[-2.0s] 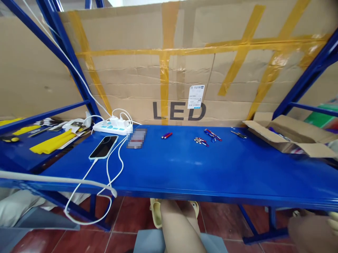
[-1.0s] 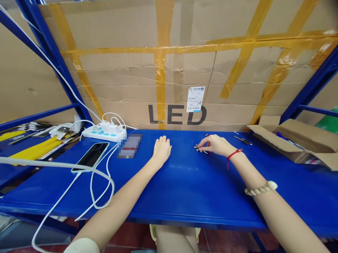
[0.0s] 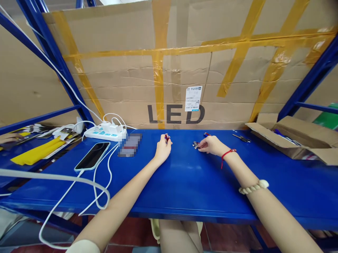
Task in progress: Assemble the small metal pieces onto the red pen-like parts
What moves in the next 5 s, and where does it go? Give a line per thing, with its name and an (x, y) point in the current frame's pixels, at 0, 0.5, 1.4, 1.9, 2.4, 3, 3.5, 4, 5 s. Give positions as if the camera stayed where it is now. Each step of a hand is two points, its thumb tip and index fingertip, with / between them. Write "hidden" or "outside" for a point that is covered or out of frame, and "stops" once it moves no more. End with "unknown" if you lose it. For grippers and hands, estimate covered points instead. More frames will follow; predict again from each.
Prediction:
red pen barrel: (167, 139) (176, 144) (180, 149) (177, 146) (177, 146) stops
left hand: (170, 139)/(170, 139) (179, 145)/(178, 144) (184, 150)/(184, 149) (180, 147)/(180, 147) (181, 148)/(180, 147) (184, 150)/(184, 149) (183, 148)/(182, 147) stops
right hand: (200, 150)/(198, 148) (198, 149)/(198, 148) (197, 147)/(198, 148) (197, 148)/(197, 148) (196, 149)/(195, 148) (190, 150)/(189, 150) (191, 153)/(190, 149) (190, 149)/(188, 150) (185, 147)/(183, 147)

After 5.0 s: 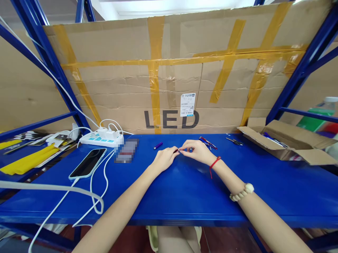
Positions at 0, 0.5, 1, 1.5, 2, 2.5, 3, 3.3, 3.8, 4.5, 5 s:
right hand: (181, 151)/(179, 151) (179, 154)/(179, 153) (189, 153)/(189, 150) (187, 154)/(187, 154) (184, 155)/(185, 155) (180, 147)/(179, 147) (180, 149)/(179, 150) (193, 144)/(190, 143) (188, 152)/(187, 150) (181, 157)/(182, 157) (179, 149)/(178, 149)

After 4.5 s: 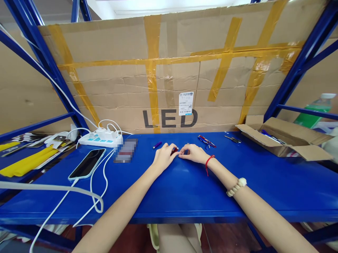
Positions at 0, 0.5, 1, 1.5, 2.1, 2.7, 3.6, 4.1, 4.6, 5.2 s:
red pen barrel: (175, 150) (173, 149) (172, 149) (173, 149) (174, 149) (176, 148) (179, 153) (179, 151) (171, 145) (169, 145)
left hand: (179, 152)/(176, 149) (178, 151)/(175, 149) (177, 150)/(174, 148) (178, 151)/(175, 148) (179, 152)/(176, 149) (177, 149)/(178, 149) (180, 154)/(182, 153) (179, 151)/(182, 151) (174, 144)/(175, 144) (172, 145)/(171, 144)
right hand: (180, 156)/(181, 155) (177, 148)/(177, 148) (189, 137)/(187, 136) (188, 146)/(187, 140) (186, 148)/(186, 148) (181, 145)/(179, 143) (181, 153)/(183, 157) (179, 149)/(182, 158) (196, 146)/(197, 146) (196, 148)/(195, 148)

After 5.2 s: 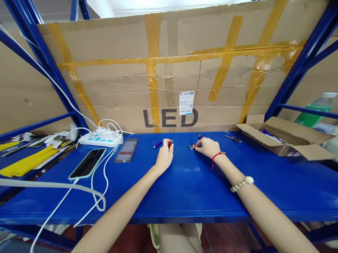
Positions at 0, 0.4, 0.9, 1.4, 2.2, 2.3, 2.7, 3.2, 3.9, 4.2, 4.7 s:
red pen barrel: (170, 145) (168, 146) (170, 147) (169, 146) (171, 147) (170, 146) (176, 147) (174, 144) (177, 148) (198, 133) (199, 138)
small metal piece with red stem: hidden (188, 142) (179, 149) (179, 149) (181, 146) (182, 143) (180, 142) (178, 141) hidden hidden hidden
left hand: (173, 144)/(172, 144) (174, 144)/(171, 148) (176, 145)/(172, 148) (174, 146)/(171, 149) (177, 145)/(173, 148) (176, 144)/(173, 145) (179, 147)/(179, 152) (177, 145)/(178, 148) (178, 150)/(178, 147) (173, 149)/(173, 144) (172, 151)/(175, 150)
right hand: (196, 147)/(196, 148) (190, 144)/(190, 144) (180, 151)/(179, 151) (177, 151)/(174, 148) (179, 147)/(179, 150) (181, 144)/(179, 145) (182, 143)/(179, 140) (181, 144)/(177, 140) (180, 146)/(175, 144) (201, 132)/(199, 132) (202, 141)/(200, 140)

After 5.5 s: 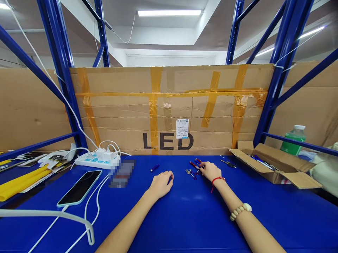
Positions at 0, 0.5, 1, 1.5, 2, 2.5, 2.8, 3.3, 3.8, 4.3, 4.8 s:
blue pen barrel: (155, 168) (155, 168) (157, 168) (158, 167) (161, 169) (163, 170) (166, 169) (169, 168) (172, 172) stops
small metal piece: hidden hidden hidden hidden hidden hidden hidden (180, 165) (175, 171) stops
left hand: (171, 180)/(172, 180) (171, 180)/(173, 180) (166, 172)/(167, 170) (162, 173)/(161, 169) (164, 173)/(169, 173) (165, 175)/(165, 170) (162, 171)/(166, 163) (169, 170)/(170, 168) (172, 173)/(173, 173) (173, 174)/(174, 173) (175, 175)/(175, 174)
right hand: (202, 168)/(199, 166) (184, 166)/(181, 165) (186, 169)/(182, 167) (186, 173)/(186, 172) (188, 174)/(185, 173) (185, 175)/(184, 174) (183, 176)/(183, 176) (181, 166)/(179, 165) (176, 171)/(175, 171) (176, 173)/(175, 173) (176, 174)/(176, 175)

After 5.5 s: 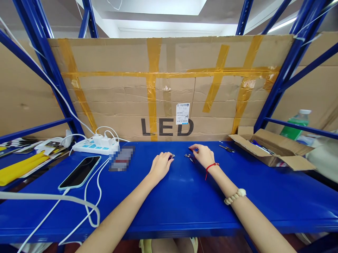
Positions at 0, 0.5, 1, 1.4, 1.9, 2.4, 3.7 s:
right hand: (194, 151)/(190, 149) (188, 157)/(187, 157) (177, 154)/(176, 153) (175, 158)/(175, 157) (189, 151)/(187, 149) (189, 156)/(187, 156) (183, 150)/(182, 150)

